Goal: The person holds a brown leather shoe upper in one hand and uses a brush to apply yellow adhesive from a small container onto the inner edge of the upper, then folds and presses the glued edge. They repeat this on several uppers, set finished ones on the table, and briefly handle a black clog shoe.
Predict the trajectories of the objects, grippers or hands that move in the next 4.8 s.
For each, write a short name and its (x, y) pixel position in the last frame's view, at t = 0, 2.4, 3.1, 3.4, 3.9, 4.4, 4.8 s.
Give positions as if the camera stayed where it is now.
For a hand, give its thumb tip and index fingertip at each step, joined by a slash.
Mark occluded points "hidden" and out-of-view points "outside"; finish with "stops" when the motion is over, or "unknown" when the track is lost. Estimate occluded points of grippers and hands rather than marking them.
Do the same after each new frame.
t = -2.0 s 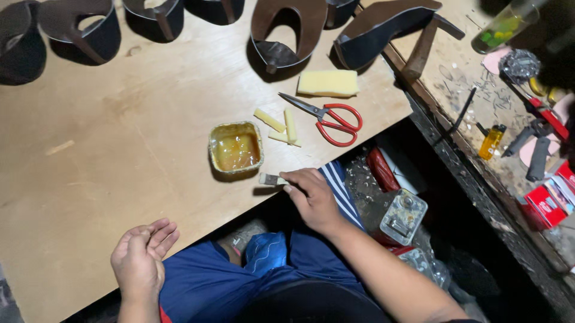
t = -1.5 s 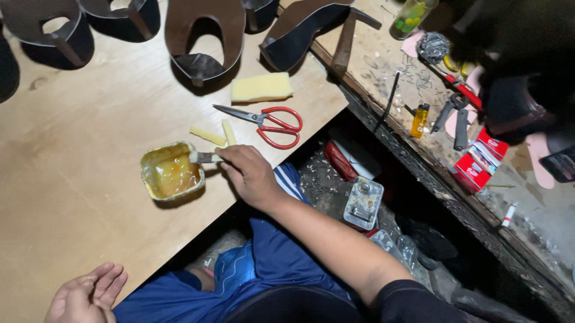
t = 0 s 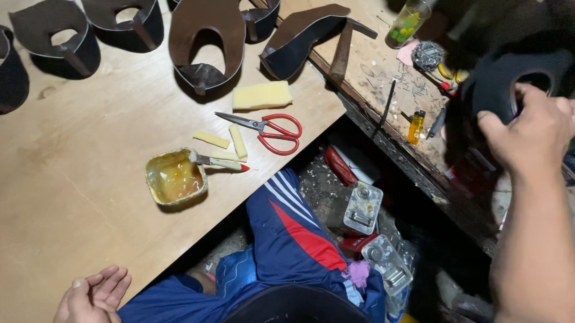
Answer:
nested stack of black shoe uppers: (517, 85) (65, 244) (78, 250) (71, 244) (80, 250) (93, 250) (90, 251)
black and brown leather shoe upper: (259, 20) hidden outside stops
black and brown leather shoe upper: (298, 40) (298, 40) (298, 40) (302, 21) (240, 33) outside outside
left hand: (75, 273)/(97, 272) (11, 282)/(40, 241) (43, 268)/(84, 236) (63, 258)/(109, 233) (45, 266)/(99, 241) (44, 272)/(100, 249) (46, 278)/(98, 250)

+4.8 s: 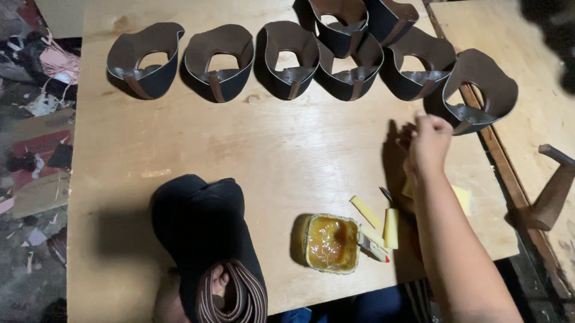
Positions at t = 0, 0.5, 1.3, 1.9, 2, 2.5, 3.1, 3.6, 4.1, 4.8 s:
nested stack of black shoe uppers: (211, 251) (208, 248) (211, 251) (203, 272) (206, 268) (199, 270) (310, 279) (520, 194) (522, 195) (522, 199)
black and brown leather shoe upper: (479, 91) (490, 60) (509, 108) stops
left hand: (174, 258)/(216, 253) (164, 261)/(211, 245) (173, 264)/(200, 246) (176, 280)/(203, 250) (175, 274)/(198, 248) (170, 273)/(185, 256) outside/(270, 288) (209, 287)/(221, 272) stops
right hand: (419, 101)/(422, 109) (491, 70)/(497, 81) (389, 223)/(377, 217) outside/(276, 318) outside outside outside (486, 255)/(512, 241) (488, 265)/(504, 265) (488, 268)/(502, 268)

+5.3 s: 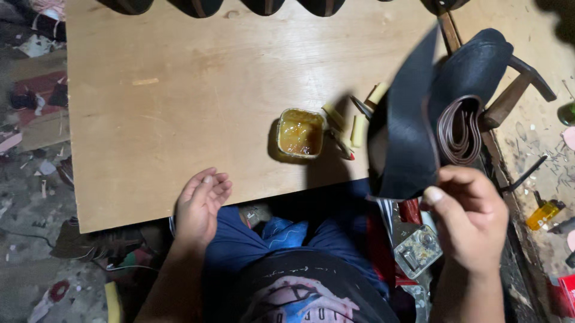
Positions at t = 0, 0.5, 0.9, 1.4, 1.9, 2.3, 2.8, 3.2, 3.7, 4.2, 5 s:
red-tipped glue brush: (341, 144) (341, 144) (341, 144) (341, 144) (341, 144) (333, 137) (355, 139) (303, 138) (339, 147) (272, 174) (277, 178)
black and brown leather shoe upper: (406, 130) (222, 212) (225, 216) (235, 232) (219, 220) (210, 205) (211, 203) (220, 206) (215, 204) (208, 204) (205, 200)
left hand: (208, 179)/(215, 171) (253, 192)/(255, 171) (270, 198)/(261, 184) (278, 203)/(266, 201) (252, 191)/(251, 183) (240, 179)/(238, 159) (241, 183)/(240, 159) (248, 183)/(247, 157) (243, 180)/(244, 153) (241, 178)/(241, 148) (235, 184)/(234, 153)
right hand: (435, 195)/(439, 179) (293, 187)/(287, 187) (290, 199)/(285, 185) (295, 192)/(294, 182) (316, 169)/(310, 167) (348, 127)/(330, 140) (356, 135)/(349, 129) (307, 147)/(299, 132) (334, 156)/(331, 146) (272, 180)/(274, 171) (279, 185)/(277, 178)

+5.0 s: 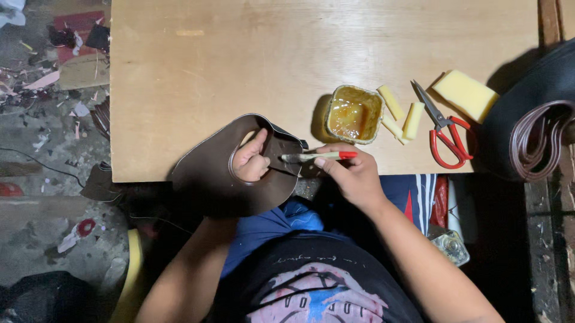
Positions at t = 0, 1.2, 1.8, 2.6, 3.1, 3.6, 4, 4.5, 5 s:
red-tipped glue brush: (319, 157) (328, 154) (332, 164) (390, 126) (349, 163) (335, 169) (333, 163) (327, 170) (334, 173)
black and brown leather shoe upper: (238, 168) (259, 167) (257, 175) (252, 170) (263, 174) (250, 174) (258, 176) (240, 162) (241, 169)
left hand: (271, 156)/(273, 123) (287, 165)/(305, 139) (292, 169)/(299, 131) (280, 167)/(295, 138) (293, 177)/(311, 147) (284, 164)/(288, 129) (290, 160)/(293, 125) (271, 151)/(271, 138) (278, 143)/(277, 138)
right hand: (319, 164)/(317, 157) (332, 168)/(333, 153) (336, 170)/(336, 161) (382, 136)/(386, 126) (343, 173)/(343, 160) (337, 179)/(337, 168) (336, 172)/(332, 163) (325, 179)/(324, 166) (330, 180)/(329, 171)

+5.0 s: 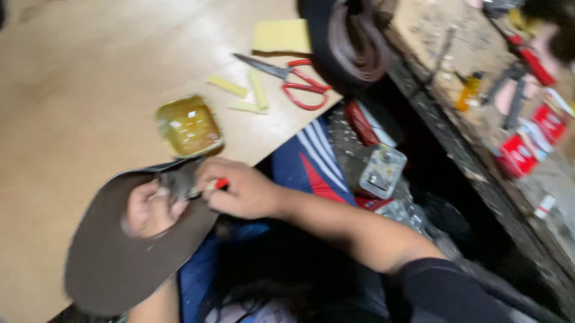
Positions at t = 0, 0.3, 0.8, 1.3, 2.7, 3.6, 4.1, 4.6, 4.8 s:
red-tipped glue brush: (208, 188) (205, 177) (223, 183) (194, 120) (210, 195) (167, 180) (176, 173) (193, 192) (179, 187)
black and brown leather shoe upper: (139, 235) (158, 229) (162, 232) (151, 200) (155, 208) (143, 178) (150, 165) (155, 175) (148, 185)
left hand: (161, 185)/(158, 181) (169, 181)/(167, 172) (168, 182)/(171, 176) (160, 174)/(170, 181) (154, 179)/(161, 171) (145, 160)/(159, 157) (156, 155)/(157, 143) (158, 158)/(165, 156) (163, 171)/(169, 179)
right hand: (210, 195)/(202, 188) (212, 184)/(207, 179) (221, 184)/(219, 181) (189, 130)/(185, 116) (204, 200)/(205, 194) (199, 204)/(181, 194) (205, 198)/(192, 190) (210, 203)/(201, 193) (204, 202)/(193, 193)

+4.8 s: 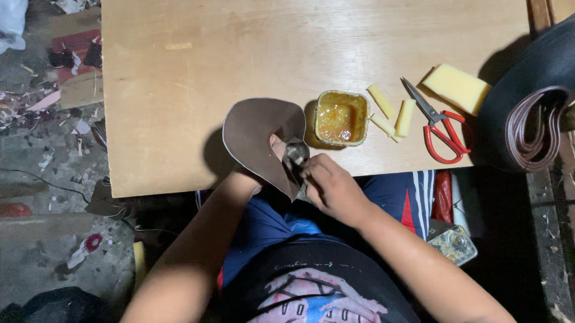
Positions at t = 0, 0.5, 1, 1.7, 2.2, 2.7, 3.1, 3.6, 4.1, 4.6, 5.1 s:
red-tipped glue brush: (300, 161) (345, 141) (376, 100) (297, 164) (295, 165) (311, 182) (309, 162) (296, 160) (295, 180) (300, 186) (300, 161)
black and brown leather shoe upper: (265, 144) (262, 151) (260, 142) (276, 141) (267, 150) (249, 169) (239, 178) (246, 177) (251, 172) (268, 147) (273, 139)
left hand: (282, 140)/(283, 148) (279, 135)/(282, 130) (272, 126)/(273, 113) (283, 125)/(283, 120) (278, 130)/(282, 120) (269, 146)/(280, 142) (264, 155)/(265, 151) (264, 150)/(269, 144) (269, 145)/(274, 134) (275, 139)/(279, 136) (283, 130)/(286, 125)
right hand: (310, 185)/(309, 173) (343, 158)/(346, 148) (376, 133)/(382, 124) (307, 185)/(305, 169) (300, 189)/(297, 176) (308, 183)/(307, 174) (304, 165)/(306, 161) (315, 184)/(310, 172) (313, 198)/(300, 184) (308, 205)/(304, 192) (312, 193)/(305, 180)

